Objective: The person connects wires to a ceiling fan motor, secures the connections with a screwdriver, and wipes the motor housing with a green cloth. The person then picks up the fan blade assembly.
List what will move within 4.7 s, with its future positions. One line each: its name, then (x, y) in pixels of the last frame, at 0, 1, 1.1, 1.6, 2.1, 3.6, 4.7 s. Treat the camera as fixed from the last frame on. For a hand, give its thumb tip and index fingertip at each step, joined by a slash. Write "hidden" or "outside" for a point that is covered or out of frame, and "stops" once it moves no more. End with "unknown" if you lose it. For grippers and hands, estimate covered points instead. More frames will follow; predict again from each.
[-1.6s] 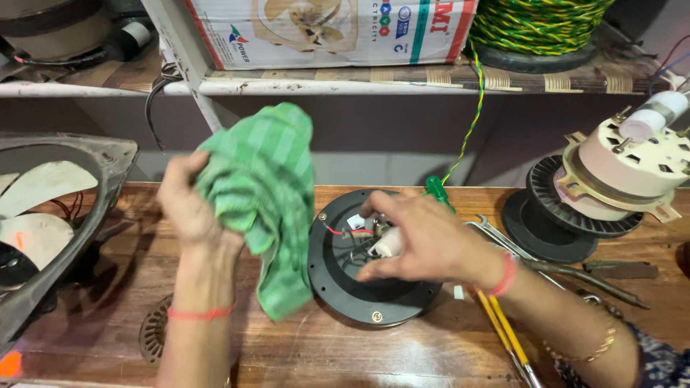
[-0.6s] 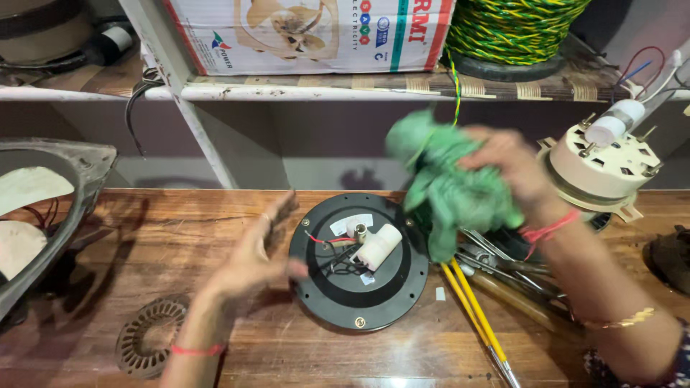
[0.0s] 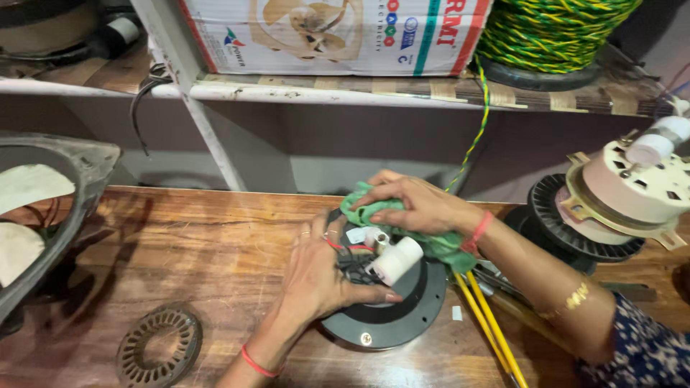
green cloth: (410, 221) (463, 264) (480, 250) (452, 263) (410, 224) (450, 234) (466, 312)
round black ceiling fan motor: (377, 275) (377, 295) (377, 298) (374, 283) (372, 286) (372, 289) (370, 270)
left hand: (392, 301)/(350, 216) (382, 298)/(310, 249) (390, 314)/(307, 268) (332, 220)/(314, 203) (341, 217)/(340, 226) (332, 228)/(338, 236) (310, 228)/(321, 219)
right hand: (374, 224)/(357, 205) (460, 277)/(441, 251) (474, 258)/(457, 230) (433, 276)/(415, 232) (396, 222)/(365, 217) (454, 254)/(409, 237) (422, 365)/(386, 329)

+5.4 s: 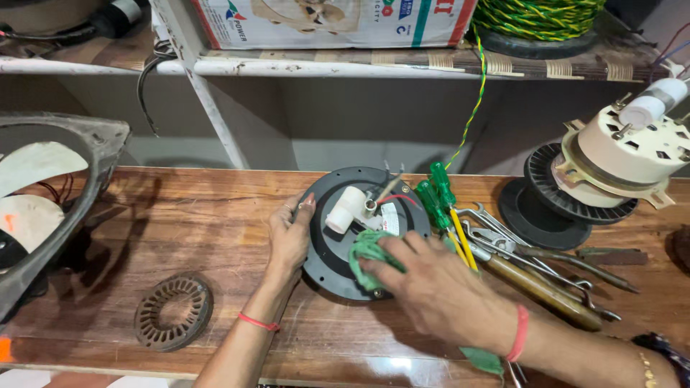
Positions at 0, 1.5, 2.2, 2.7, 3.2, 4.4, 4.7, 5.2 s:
green cloth: (399, 269) (423, 215) (416, 193) (450, 222) (497, 226) (496, 210) (491, 211) (483, 211)
left hand: (312, 201)/(320, 193) (312, 198)/(320, 190) (314, 198)/(322, 190) (314, 202)/(321, 196) (313, 201)/(318, 195) (392, 209)/(366, 204) (377, 205)/(354, 206) (380, 204)/(359, 211)
right hand: (401, 298)/(368, 261) (388, 197)/(370, 189) (377, 175)/(347, 154) (454, 208)/(412, 199) (470, 207)/(441, 187) (444, 208)/(428, 182) (443, 207)/(427, 182) (453, 200)/(441, 173)

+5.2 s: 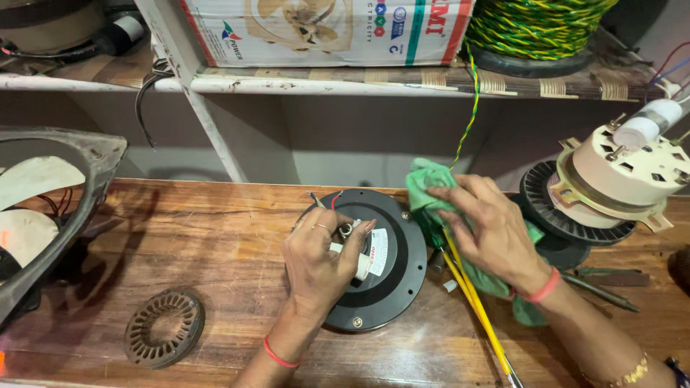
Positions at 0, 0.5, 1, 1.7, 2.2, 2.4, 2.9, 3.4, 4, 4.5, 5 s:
green cloth: (469, 232) (474, 247) (476, 251) (466, 241) (481, 253) (491, 253) stops
grey-framed fan with white blades: (29, 216) (29, 216) (29, 216) (29, 216) (29, 216) (29, 216) (29, 216) (6, 228) (97, 217) (123, 225) (152, 238)
left hand: (369, 221)/(348, 228) (374, 226)/(353, 230) (304, 208)/(289, 198) (323, 204)/(330, 202) (309, 198)/(307, 197) (279, 198)/(267, 188) (28, 230)/(16, 223) (86, 239)/(81, 214) (191, 233)/(195, 207) (223, 252)/(214, 223) (264, 262)/(256, 231)
right hand: (445, 216)/(433, 189) (446, 214)/(437, 191) (438, 217)/(430, 195) (433, 218)/(427, 196) (442, 222)/(455, 192) (408, 240)/(420, 196) (329, 290)/(338, 198) (330, 268)/(337, 207) (331, 267)/(337, 209) (333, 265)/(334, 211) (324, 287)/(336, 212)

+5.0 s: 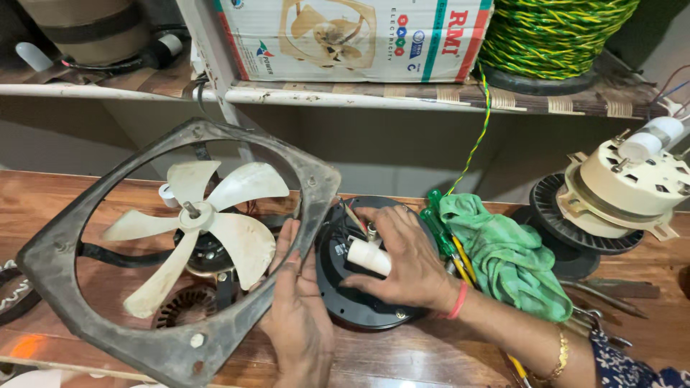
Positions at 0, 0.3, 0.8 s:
round black ceiling fan motor: (372, 263) (376, 261) (396, 273)
grey-framed fan with white blades: (192, 232) (215, 234) (213, 235)
left hand: (291, 258)/(282, 229) (319, 258)/(317, 234) (323, 290)/(317, 264)
right hand: (346, 283)/(359, 213) (361, 261)/(367, 217) (389, 262)/(398, 213)

